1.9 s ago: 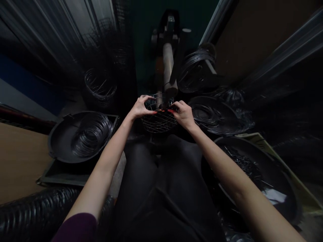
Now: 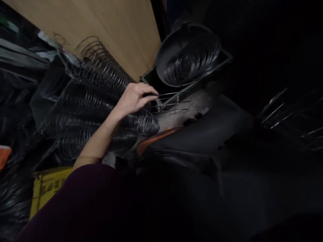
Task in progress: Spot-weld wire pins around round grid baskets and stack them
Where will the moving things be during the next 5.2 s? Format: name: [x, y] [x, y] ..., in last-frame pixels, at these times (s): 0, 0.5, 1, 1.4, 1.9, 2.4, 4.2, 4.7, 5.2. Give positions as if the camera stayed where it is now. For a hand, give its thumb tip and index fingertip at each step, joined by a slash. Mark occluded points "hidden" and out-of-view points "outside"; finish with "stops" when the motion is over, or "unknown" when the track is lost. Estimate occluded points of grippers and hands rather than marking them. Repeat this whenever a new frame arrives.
round wire grid basket: [295, 124] [295, 124] [289, 137] [283, 151] [305, 151] [304, 152] [290, 155] stops
thin wire ring: hidden hidden hidden hidden hidden [291, 148] [277, 154] stops
thin wire ring: hidden hidden hidden hidden hidden hidden [192, 61] [185, 61] [209, 21]
left hand: [158, 96]/[158, 96] [144, 134]/[143, 131] [237, 105]/[238, 100] [278, 116]/[273, 112] outside outside [195, 65]/[192, 63] [181, 65]/[180, 65] [182, 26]/[178, 37]

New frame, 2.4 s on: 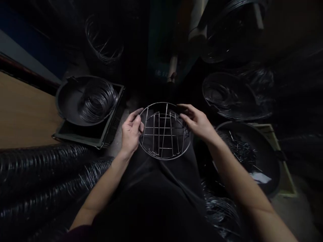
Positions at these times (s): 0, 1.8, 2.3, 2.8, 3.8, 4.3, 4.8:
thin wire ring: hidden [97, 107] [92, 108] [77, 92] [167, 133] [170, 132] [168, 134]
left hand: [143, 116]/[145, 110] [101, 108]/[99, 107] [90, 112]/[90, 112] [52, 103]/[58, 108] [155, 117]/[159, 112] [155, 117]/[157, 113] [149, 111]/[152, 108]

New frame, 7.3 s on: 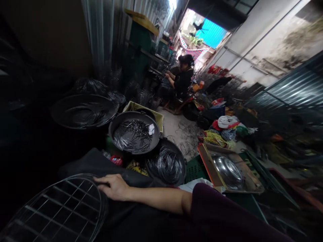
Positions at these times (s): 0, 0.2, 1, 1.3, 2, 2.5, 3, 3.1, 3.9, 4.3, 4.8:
round wire grid basket: [58, 214] [66, 229] [73, 221] [76, 219] [64, 222] [65, 226] [51, 209] [51, 208] [1, 211] outside outside
short wire pin: hidden hidden hidden hidden hidden hidden hidden [116, 146] outside outside outside
right hand: [97, 189]/[94, 179] [105, 194]/[100, 186] [100, 189]/[99, 180] [101, 191]/[101, 181] [99, 230]/[103, 190] [133, 146]/[132, 144] unknown

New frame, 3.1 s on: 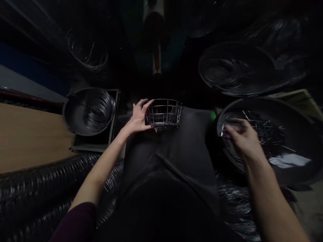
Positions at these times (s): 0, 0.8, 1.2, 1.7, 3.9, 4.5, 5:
round wire grid basket: [164, 115] [157, 95] [159, 88] [157, 87] [154, 94] [158, 94] [157, 88]
short wire pin: [232, 122] [158, 90] [159, 83] [159, 78] hidden hidden hidden
short wire pin: hidden hidden hidden hidden [241, 113] [160, 87] [157, 79]
left hand: [158, 127]/[153, 101] [149, 107]/[149, 85] [151, 102]/[151, 79] [151, 97]/[148, 76] [149, 105]/[131, 76] [152, 105]/[151, 86] [152, 97]/[150, 77]
right hand: [227, 125]/[229, 121] [159, 104]/[154, 100] [163, 98]/[155, 93] [160, 92]/[154, 87] [228, 115]/[225, 115] [160, 103]/[156, 97] [159, 93]/[155, 87]

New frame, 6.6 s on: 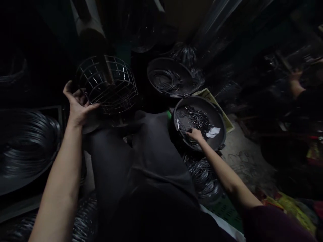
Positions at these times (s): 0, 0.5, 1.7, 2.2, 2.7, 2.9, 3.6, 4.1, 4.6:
round wire grid basket: [107, 85] [111, 112] [120, 107] [115, 102] [111, 100] [110, 98] [105, 92] [107, 91] [99, 107]
left hand: [99, 110]/[75, 84] [104, 127]/[75, 101] [117, 120]/[107, 100] [112, 112]/[102, 91] [109, 105]/[97, 83] [107, 102]/[95, 80] [104, 95]/[89, 69] [95, 106]/[62, 85] [93, 117]/[62, 95]
right hand: [187, 129]/[188, 128] [187, 123]/[188, 122] [131, 112]/[119, 109] [125, 105]/[113, 102] [121, 96]/[121, 95] [119, 92]/[119, 92] [123, 87]/[124, 83] unknown

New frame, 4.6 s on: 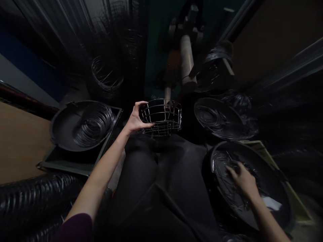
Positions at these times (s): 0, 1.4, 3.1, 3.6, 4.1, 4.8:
round wire grid basket: [161, 118] [169, 119] [168, 109] [165, 109] [164, 120] [173, 124]
left hand: [153, 124]/[146, 104] [165, 124]/[166, 108] [166, 109]/[162, 96] [156, 119]/[145, 100] [156, 124]/[147, 103] [167, 130]/[168, 117]

